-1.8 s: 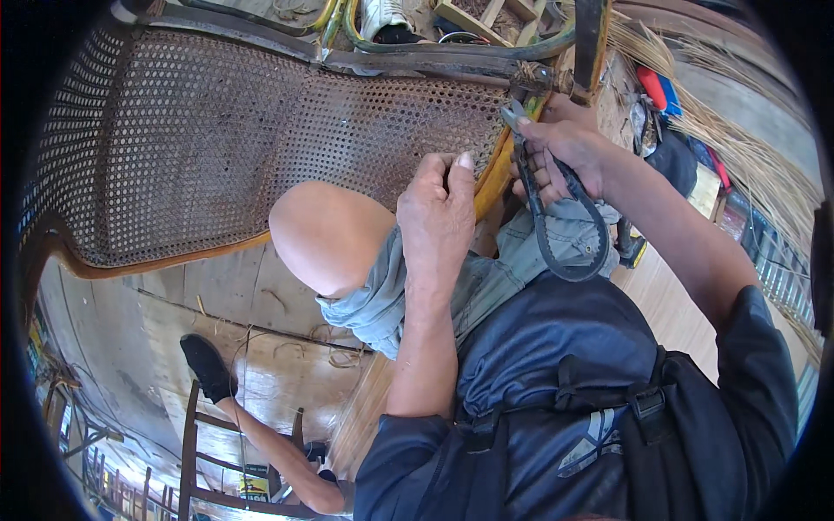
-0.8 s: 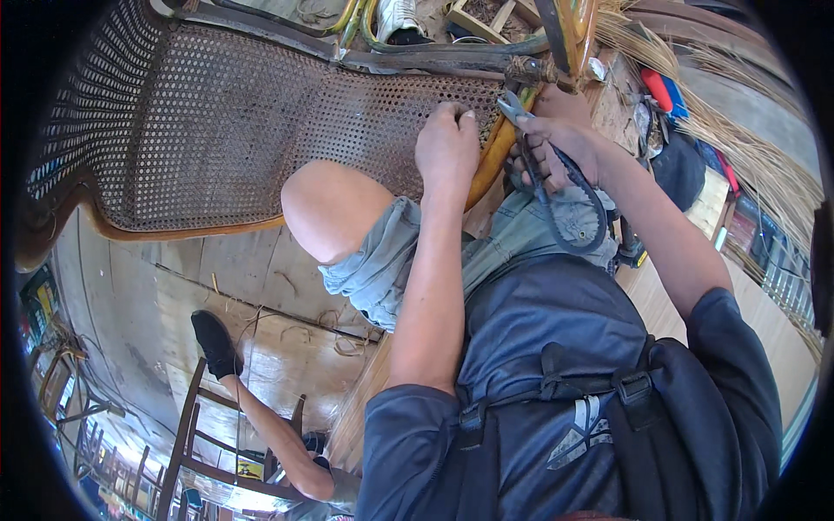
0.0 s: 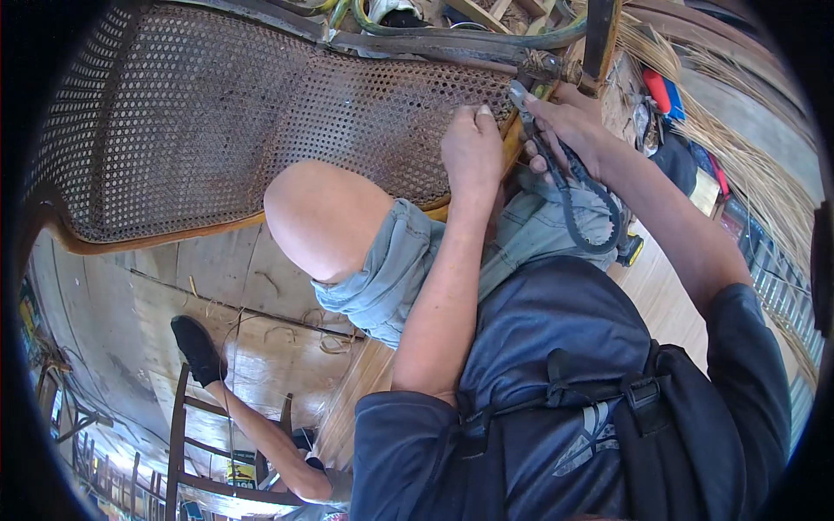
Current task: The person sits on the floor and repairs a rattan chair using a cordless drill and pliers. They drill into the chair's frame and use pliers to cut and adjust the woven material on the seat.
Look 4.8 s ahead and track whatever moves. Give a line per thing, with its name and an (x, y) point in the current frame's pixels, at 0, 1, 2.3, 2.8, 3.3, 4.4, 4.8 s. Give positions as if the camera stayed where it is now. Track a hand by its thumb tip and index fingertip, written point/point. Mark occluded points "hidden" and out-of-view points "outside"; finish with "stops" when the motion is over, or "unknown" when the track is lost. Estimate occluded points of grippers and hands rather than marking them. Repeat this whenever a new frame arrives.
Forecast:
metal snips with black loop handles: (543, 141) (554, 132) (551, 128) (577, 151) (594, 99) (576, 90) (562, 78)
rattan chair with woven seat: (280, 117) (284, 113) (298, 102) (290, 110) (266, 138) (246, 172) (250, 175)
left hand: (484, 110)/(480, 117) (478, 117)/(468, 121) (495, 95)/(481, 92) (492, 104)/(478, 96) (479, 101)/(468, 97) (466, 98)/(453, 94) (464, 98)/(449, 95)
right hand: (525, 99)/(530, 110) (527, 91)/(538, 133) (514, 96)/(531, 132) (511, 118)/(539, 118) (525, 108)/(540, 94) (499, 88)/(544, 86) (484, 84)/(525, 81)

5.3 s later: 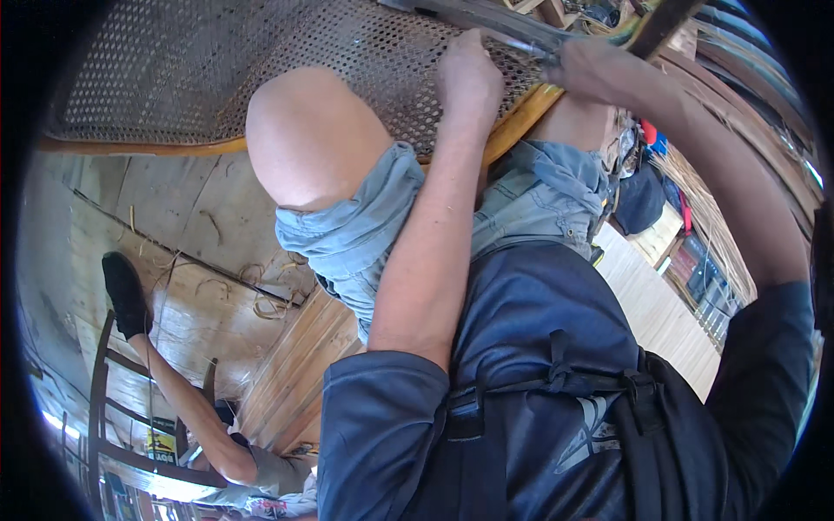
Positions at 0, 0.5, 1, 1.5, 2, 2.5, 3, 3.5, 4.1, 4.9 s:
metal snips with black loop handles: (553, 60) (572, 94) (558, 83) (548, 72) (548, 78) (547, 80) (532, 90) (529, 97) (513, 102) (528, 152)
rattan chair with woven seat: (274, 46) (291, 29) (289, 27) (280, 26) (274, 30) (288, 28) (288, 28) (291, 29) (288, 31) (295, 28)
left hand: (483, 53)/(483, 35) (507, 65)/(535, 50) (506, 61)/(514, 55) (500, 62)/(508, 51) (503, 60)/(506, 47) (488, 55)/(494, 49) (477, 47)/(476, 36) (470, 40)/(466, 32) (460, 35)/(456, 32) (466, 34)/(458, 27)
right hand: (549, 83)/(573, 80) (593, 111)/(602, 98) (587, 100)/(591, 88) (582, 83)/(582, 79) (584, 89)/(583, 77) (576, 83)/(578, 79) (563, 93)/(566, 93) (560, 98)/(557, 94) (542, 100)/(541, 98) (557, 139)/(556, 129)

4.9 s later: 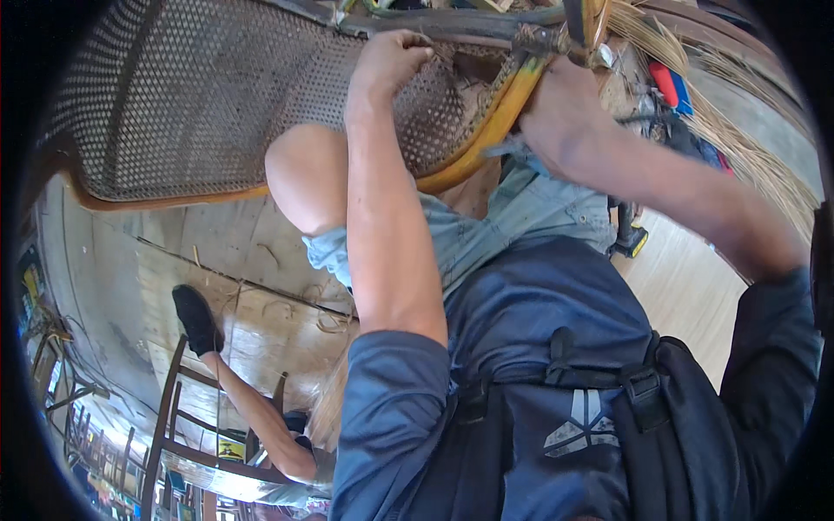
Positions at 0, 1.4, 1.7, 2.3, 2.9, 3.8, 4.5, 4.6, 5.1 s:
metal snips with black loop handles: (513, 146) (602, 158) (602, 158) (596, 147) (560, 124) (548, 120) (531, 111) (534, 113) (530, 126)
rattan chair with woven seat: (287, 91) (293, 90) (319, 61) (326, 56) (312, 66) (300, 76) stops
left hand: (431, 52)/(425, 48) (443, 100)/(403, 77) (452, 73)/(443, 49) (482, 64)/(486, 54) (483, 65)/(472, 58) (475, 65)/(473, 52) (475, 65)/(473, 56) (475, 65)/(473, 57) (458, 62)/(454, 50)
right hand: (537, 126)/(535, 117) (597, 154)/(580, 169) (598, 161)/(578, 171) (606, 166)/(578, 174) (565, 119)/(541, 149) (547, 107)/(529, 138) (509, 89)/(514, 117) (512, 92)/(519, 118) (518, 134)/(542, 158)

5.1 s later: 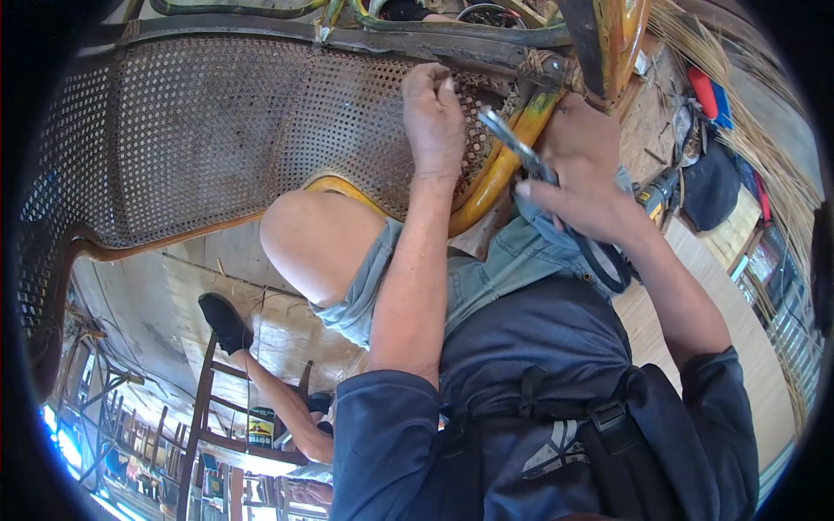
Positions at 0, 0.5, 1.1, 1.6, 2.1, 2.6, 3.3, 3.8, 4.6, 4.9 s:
metal snips with black loop handles: (541, 172) (580, 192) (593, 186) (608, 177) (620, 183) (672, 180) (666, 158) (671, 164) stops
rattan chair with woven seat: (287, 120) (286, 121) (286, 119) (306, 112) (317, 104) (339, 127) (308, 110) (331, 119) (299, 110) (287, 126)
left hand: (461, 85)/(455, 70) (489, 79)/(480, 71) (512, 95)/(499, 100) (505, 111)/(499, 106) (506, 100)/(501, 90) (497, 95)/(492, 82) (487, 112)/(488, 107) (480, 107)/(477, 101) (488, 112)/(484, 109) (492, 108)/(489, 106)
right hand: (525, 184)/(551, 208) (580, 203)/(561, 209) (603, 192)/(561, 203) (618, 196)/(567, 202) (623, 198)/(565, 204) (649, 201)/(649, 180) (657, 171)/(672, 147) (660, 170)/(675, 152) (699, 115)/(693, 117) (687, 164)/(679, 160)

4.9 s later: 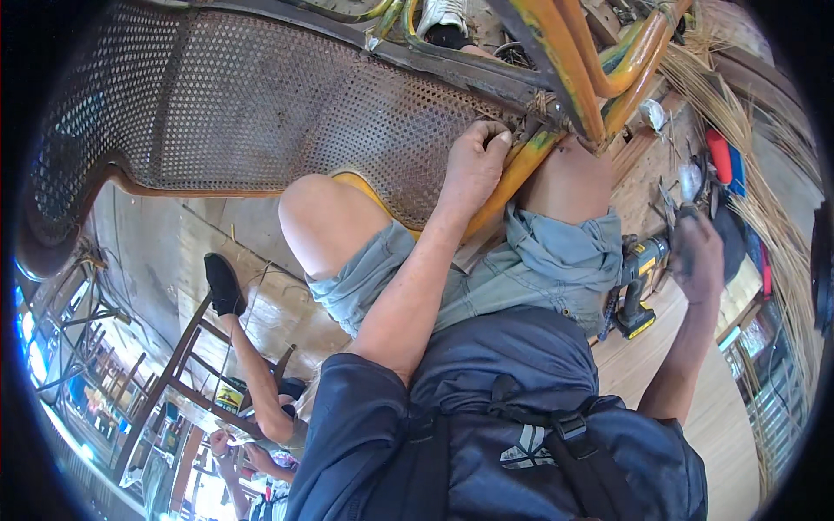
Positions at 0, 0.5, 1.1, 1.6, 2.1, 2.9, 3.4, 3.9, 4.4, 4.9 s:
small knife with black handle: (688, 208) (570, 168) (557, 151) (553, 153) (550, 156) (555, 162) (543, 193) (553, 161) (536, 155) (547, 157)
left hand: (505, 139)/(504, 138) (518, 128)/(518, 133) (526, 125)/(525, 143) (523, 125)/(526, 140) (523, 123)/(527, 137) (521, 125)/(523, 140) (508, 127)/(511, 123) (502, 130)/(505, 129) (514, 137)/(516, 132) (501, 126)/(507, 124)
right hand: (683, 220)/(677, 216) (579, 185)/(587, 154) (564, 163)/(575, 150) (558, 168)/(570, 159) (555, 172)/(563, 156) (560, 190)/(566, 166) (548, 221)/(557, 189) (564, 173)/(569, 159) (547, 173)/(550, 160) (558, 177)/(557, 149)

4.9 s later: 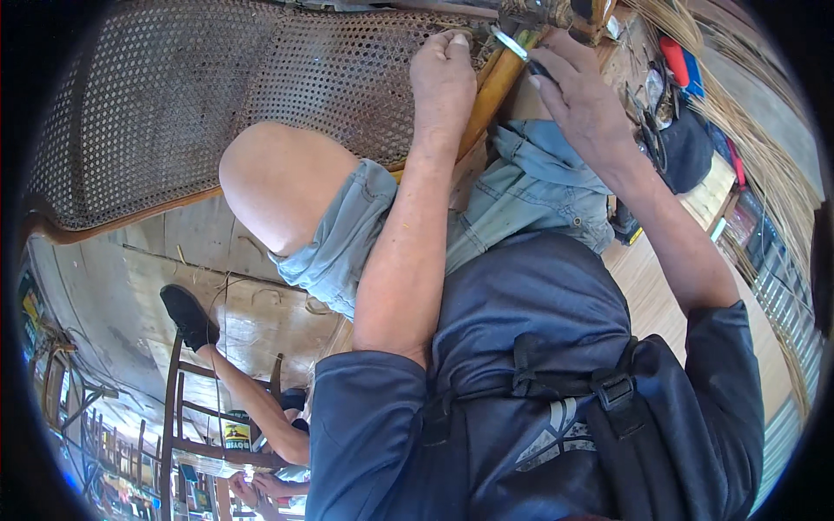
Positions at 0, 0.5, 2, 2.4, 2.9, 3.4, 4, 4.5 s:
small knife with black handle: (528, 60) (552, 66) (551, 56) (548, 53) (535, 55) (517, 54) (530, 90) (536, 95)
rattan chair with woven seat: (258, 81) (272, 71) (272, 71) (269, 72) (271, 69) (280, 63) (289, 59) (278, 60)
left hand: (467, 37)/(469, 38) (494, 41)/(486, 35) (495, 23)/(483, 23) (483, 34)/(479, 27) (492, 32)/(483, 34) (487, 37)/(481, 39) (408, 18)/(411, 21) (442, 46)/(439, 26)
right hand: (543, 78)/(537, 50) (567, 87)/(561, 59) (567, 72)/(561, 46) (565, 68)/(552, 39) (552, 66)/(549, 51) (541, 84)/(533, 63) (539, 123)/(540, 90) (545, 123)/(544, 90)

